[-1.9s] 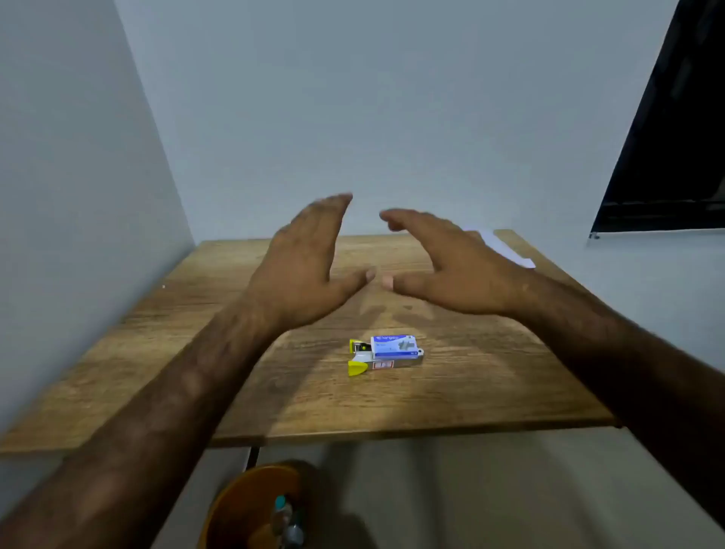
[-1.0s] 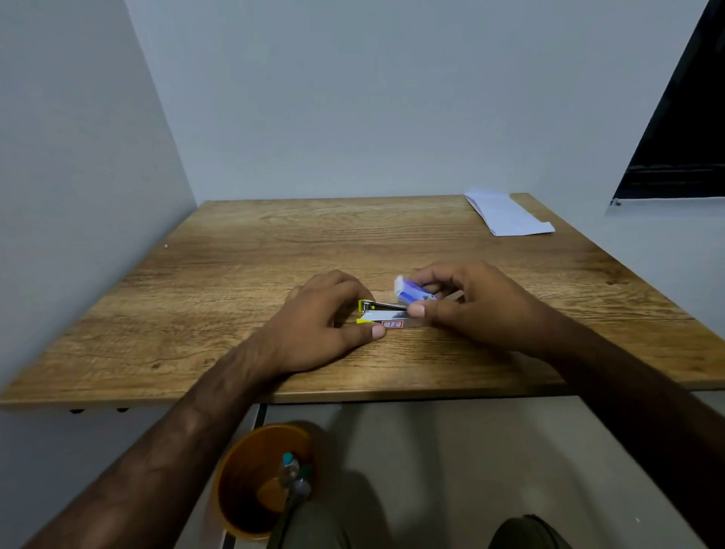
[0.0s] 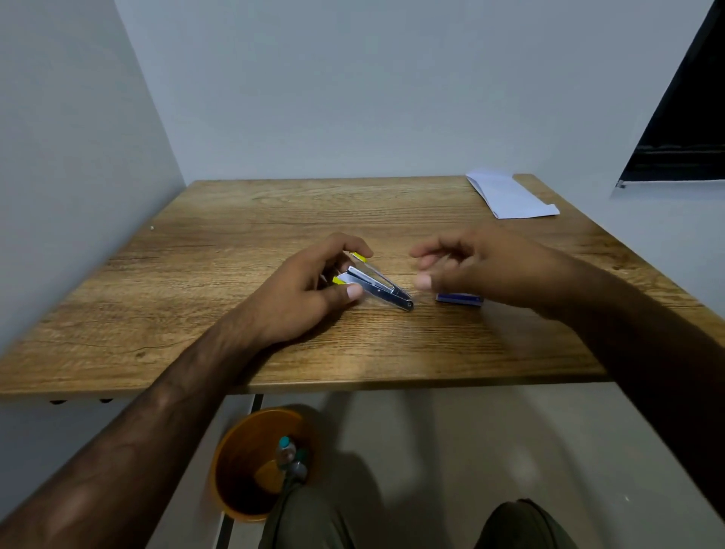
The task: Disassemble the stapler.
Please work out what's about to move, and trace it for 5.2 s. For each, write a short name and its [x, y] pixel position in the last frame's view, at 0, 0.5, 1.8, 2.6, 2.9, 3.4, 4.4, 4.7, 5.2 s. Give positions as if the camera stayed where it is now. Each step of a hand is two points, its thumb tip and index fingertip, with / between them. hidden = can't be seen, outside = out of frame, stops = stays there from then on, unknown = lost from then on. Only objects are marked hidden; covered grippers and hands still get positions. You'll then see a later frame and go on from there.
yellow and silver stapler: [375, 283] [379, 252] [358, 278] [394, 270] [390, 277] [387, 278] [397, 281] [363, 287] [375, 277]
left hand: [359, 289]/[371, 255] [372, 252]/[383, 210] [316, 255]/[313, 245] [401, 277]/[410, 263] [395, 279]/[403, 271] [396, 284]/[393, 280] [395, 263]/[387, 262] [355, 260]/[357, 281] [376, 267]/[383, 276]
right hand: [416, 284]/[411, 255] [378, 270]/[371, 244] [405, 283]/[398, 273] [407, 284]/[403, 275] [408, 278]/[401, 269] [409, 281]/[402, 271] [406, 283]/[402, 271] [406, 281]/[400, 269] [414, 266]/[409, 253]

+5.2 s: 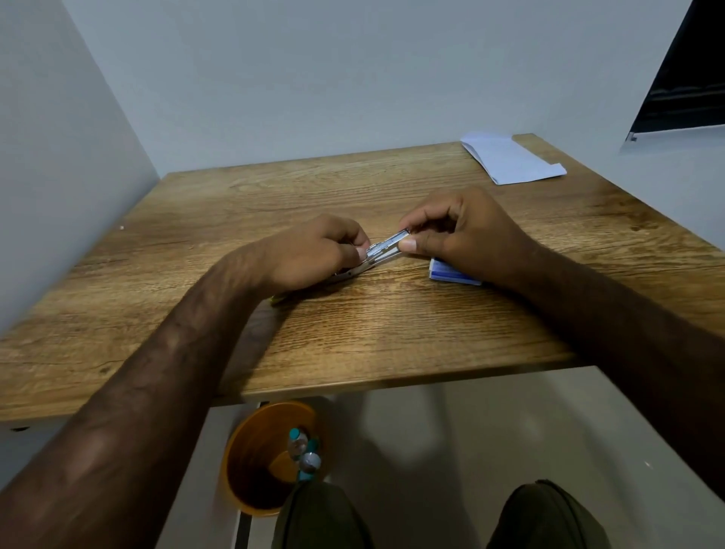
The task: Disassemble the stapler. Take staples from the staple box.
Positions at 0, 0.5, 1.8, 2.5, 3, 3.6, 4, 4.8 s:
yellow and silver stapler: [362, 261] [349, 244] [382, 198] [368, 251] [370, 260] [292, 278] stops
short staple strip: hidden hidden [372, 224] [400, 265] [453, 283] [523, 272] stops
left hand: [364, 250]/[373, 260] [353, 225]/[374, 236] [353, 219]/[365, 187] [354, 250]/[357, 259] [353, 253]/[360, 255] [390, 226]/[387, 212] [443, 279]/[435, 241] [433, 288]/[429, 270]
right hand: [406, 246]/[399, 231] [390, 203]/[380, 181] [362, 243]/[336, 213] [405, 257]/[401, 256] [460, 277]/[452, 272] [531, 269]/[525, 268] [467, 266]/[472, 246] [466, 284]/[450, 260]

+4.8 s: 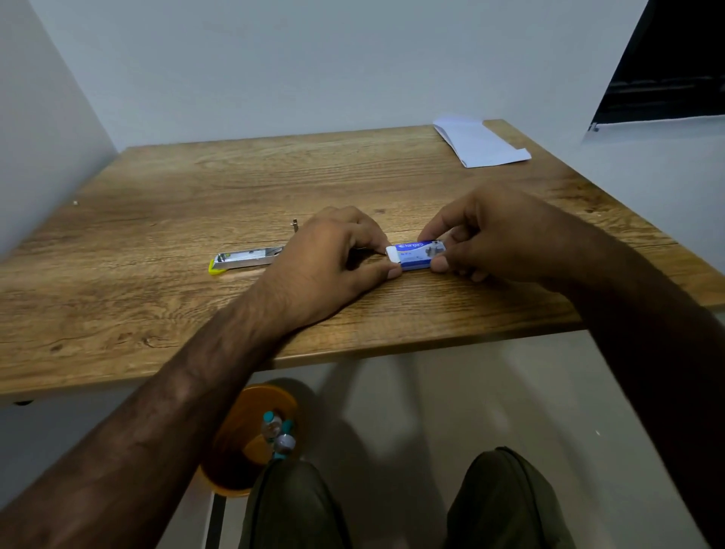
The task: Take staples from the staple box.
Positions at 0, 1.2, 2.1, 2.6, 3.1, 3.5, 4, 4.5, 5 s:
blue staple box: [416, 255] [407, 262] [399, 260] [422, 254] [423, 256] [433, 259] [441, 266] [440, 267] [425, 267]
left hand: [399, 264]/[396, 247] [397, 271]/[391, 256] [396, 270]/[388, 254] [397, 270]/[389, 254] [396, 269]/[390, 250] [396, 270]/[389, 251] [394, 272]/[391, 252] [399, 274]/[401, 264] [399, 275]/[408, 256]
right hand: [431, 261]/[417, 238] [389, 257]/[414, 254] [394, 254]/[411, 246] [407, 231]/[425, 220] [414, 227]/[396, 222] [429, 225]/[419, 214] [479, 231]/[467, 239] [441, 278]/[437, 254] [426, 280]/[422, 257]

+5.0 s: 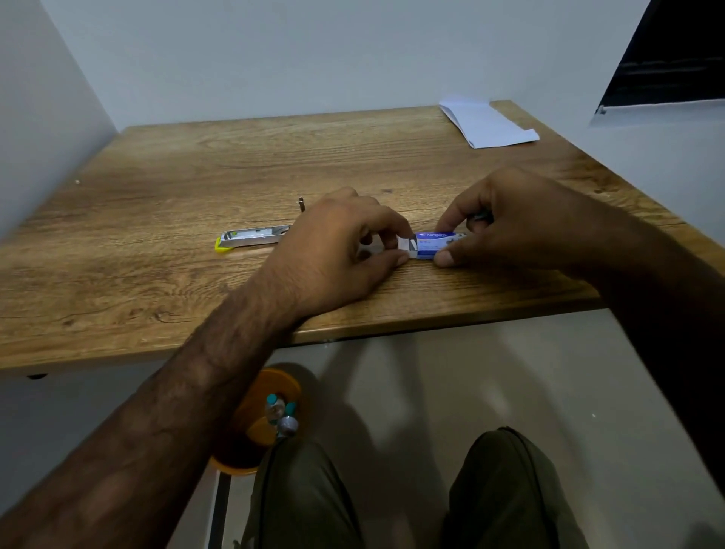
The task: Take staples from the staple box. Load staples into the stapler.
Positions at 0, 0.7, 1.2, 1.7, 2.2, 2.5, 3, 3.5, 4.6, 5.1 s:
yellow and silver stapler: [270, 235] [324, 225] [318, 228] [324, 231] [326, 230] [324, 230] [322, 230] [320, 230] [320, 230] [326, 228]
silver staple strip: hidden hidden hidden hidden [337, 180] [337, 199] [336, 215] [325, 222] [334, 223] hidden
left hand: [408, 252]/[417, 233] [346, 208]/[344, 206] [318, 229]/[313, 205] [321, 229]/[314, 222] stops
right hand: [434, 258]/[430, 235] [445, 186]/[436, 189] [345, 184]/[345, 173] [332, 211]/[332, 195] [340, 187]/[327, 184] [340, 192]/[334, 195] [339, 218]/[330, 215] [335, 219]/[327, 217] [349, 230]/[313, 227] [385, 218]/[337, 214]

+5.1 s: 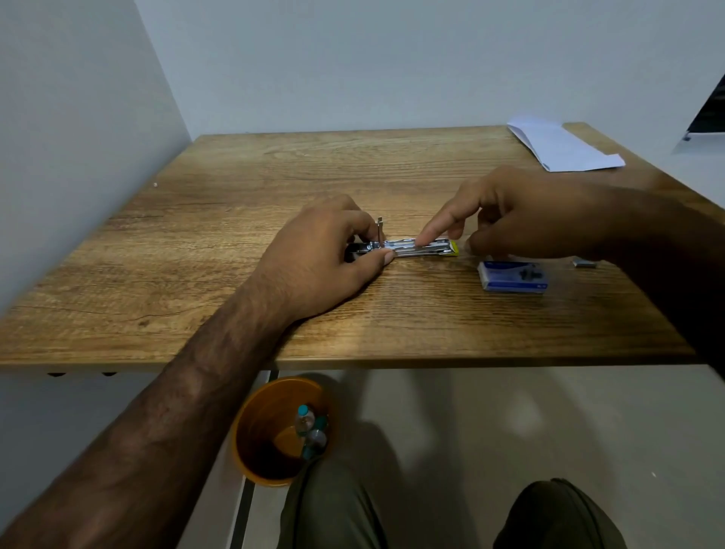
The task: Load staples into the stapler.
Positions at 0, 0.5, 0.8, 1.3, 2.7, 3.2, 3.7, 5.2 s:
yellow and silver stapler: [390, 247] [389, 246] [388, 247] [414, 248] [376, 236] [397, 205] [401, 221] [386, 233]
left hand: [395, 249]/[383, 242] [393, 248]/[384, 240] [385, 230]/[383, 221] [406, 237]/[412, 233] [368, 245]/[367, 232] [392, 228]/[386, 212] [381, 202]/[369, 165] [398, 202]/[400, 189]
right hand: [461, 242]/[414, 235] [456, 241]/[433, 224] [438, 253]/[432, 246] [437, 253]/[431, 244] [448, 238]/[441, 228] [422, 189]/[412, 161] [415, 204]/[410, 166] [400, 225]/[390, 190]

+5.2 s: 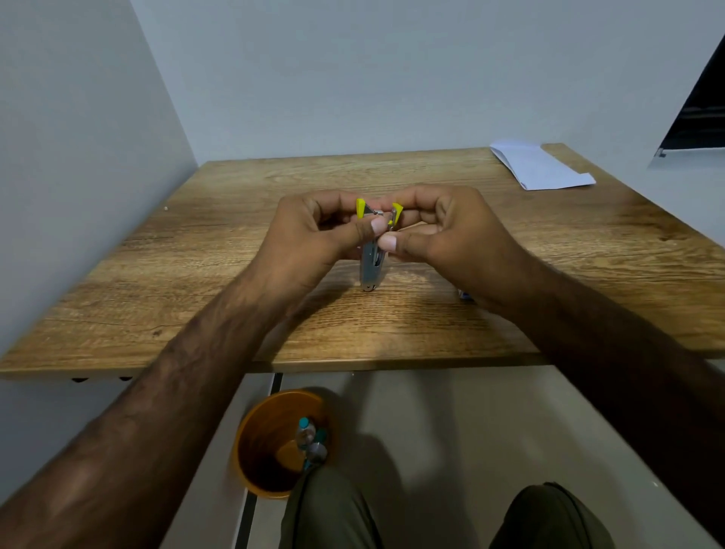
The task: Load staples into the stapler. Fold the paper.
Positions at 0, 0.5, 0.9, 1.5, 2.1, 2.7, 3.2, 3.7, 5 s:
yellow and silver stapler: [373, 249] [371, 257] [381, 261] [390, 253] [380, 251] hidden hidden hidden [362, 254]
white paper: [539, 168] [539, 168] [539, 168] [539, 168] [539, 168] [539, 168] [539, 168] [543, 161] [574, 215]
left hand: [382, 222]/[384, 210] [388, 235]/[388, 229] [402, 237]/[402, 237] [404, 254]/[408, 237] [407, 259]/[395, 220] [506, 214]/[503, 177] [556, 202]/[544, 174] [557, 195]/[537, 187] [571, 264]/[568, 241]
right hand: [386, 242]/[375, 211] [415, 242]/[403, 207] [447, 261]/[433, 233] [442, 262]/[434, 245] [458, 257]/[448, 242] [562, 214]/[551, 195] [597, 197]/[588, 167] [568, 193]/[555, 168] [613, 251]/[592, 244]

